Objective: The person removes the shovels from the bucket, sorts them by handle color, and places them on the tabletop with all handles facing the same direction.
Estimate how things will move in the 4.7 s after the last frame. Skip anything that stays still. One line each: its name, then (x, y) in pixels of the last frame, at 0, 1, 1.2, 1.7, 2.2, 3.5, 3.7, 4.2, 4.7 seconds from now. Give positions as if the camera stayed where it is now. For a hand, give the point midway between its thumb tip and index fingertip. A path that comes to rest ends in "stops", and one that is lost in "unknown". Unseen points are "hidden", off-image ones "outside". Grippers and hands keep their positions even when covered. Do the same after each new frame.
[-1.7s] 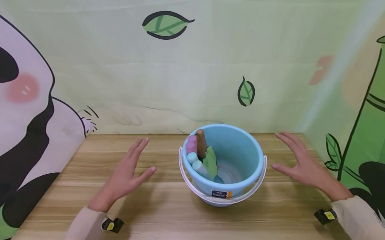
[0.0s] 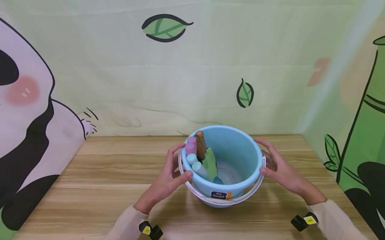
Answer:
light blue plastic bucket with white handle: (222, 166) (219, 165) (216, 165) (208, 164) (194, 163) (148, 164) (140, 164) (129, 165) (122, 166)
green shovel with wooden handle: (208, 152) (206, 152) (203, 151) (197, 150) (184, 150) (143, 152) (137, 152) (126, 154) (120, 155)
left hand: (188, 154) (185, 153) (182, 153) (175, 153) (161, 154) (117, 156) (111, 157) (99, 159) (92, 160)
right hand: (248, 150) (246, 150) (243, 149) (235, 148) (222, 146) (178, 144) (172, 144) (161, 144) (154, 145)

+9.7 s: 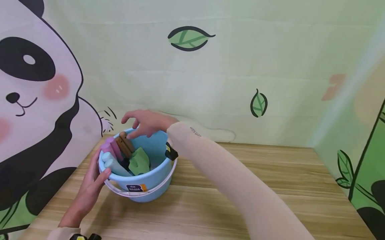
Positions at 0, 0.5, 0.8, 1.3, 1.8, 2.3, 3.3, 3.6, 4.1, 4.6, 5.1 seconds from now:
green shovel with wooden handle: (137, 152) (137, 152) (137, 152) (137, 152) (137, 152) (139, 151) (141, 149) (142, 148) (140, 143) (138, 134) (141, 127)
right hand: (128, 131) (124, 133) (123, 136) (126, 136) (130, 135) (132, 132) (132, 131) (134, 130) (136, 126) (138, 116) (140, 105)

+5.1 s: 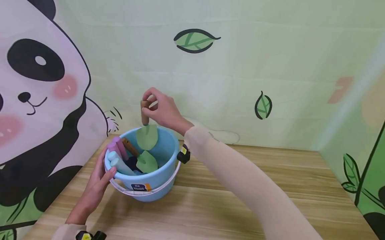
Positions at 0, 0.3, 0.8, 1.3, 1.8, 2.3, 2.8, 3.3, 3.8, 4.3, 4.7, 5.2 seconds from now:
green shovel with wooden handle: (146, 127) (147, 124) (152, 117) (170, 106) (192, 105) (212, 110) (235, 118) (256, 128) (272, 138) (284, 149) (288, 158) (291, 168)
right hand: (145, 106) (147, 103) (154, 94) (171, 83) (193, 82) (212, 89) (232, 97) (252, 106) (267, 116) (276, 125) (278, 134) (279, 143)

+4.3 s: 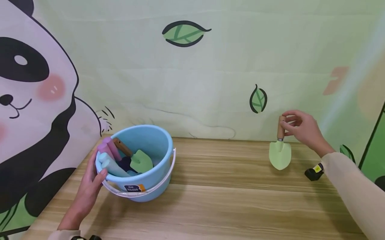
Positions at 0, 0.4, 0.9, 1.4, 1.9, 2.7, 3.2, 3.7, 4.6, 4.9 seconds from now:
green shovel with wooden handle: (280, 143) (285, 153) (288, 163) (288, 170) (287, 175) stops
right hand: (271, 119) (274, 128) (275, 138) (274, 145) (272, 149) (269, 151) (269, 151) (269, 151) (273, 148) (273, 146)

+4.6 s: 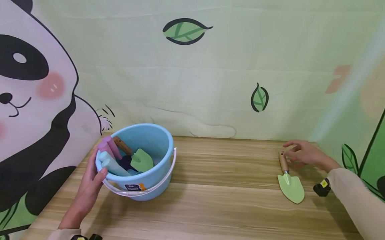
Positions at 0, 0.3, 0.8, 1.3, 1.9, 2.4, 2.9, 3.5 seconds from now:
right hand: (274, 147) (274, 145) (273, 143) (271, 139) (260, 131) (246, 123) (227, 117) (194, 113)

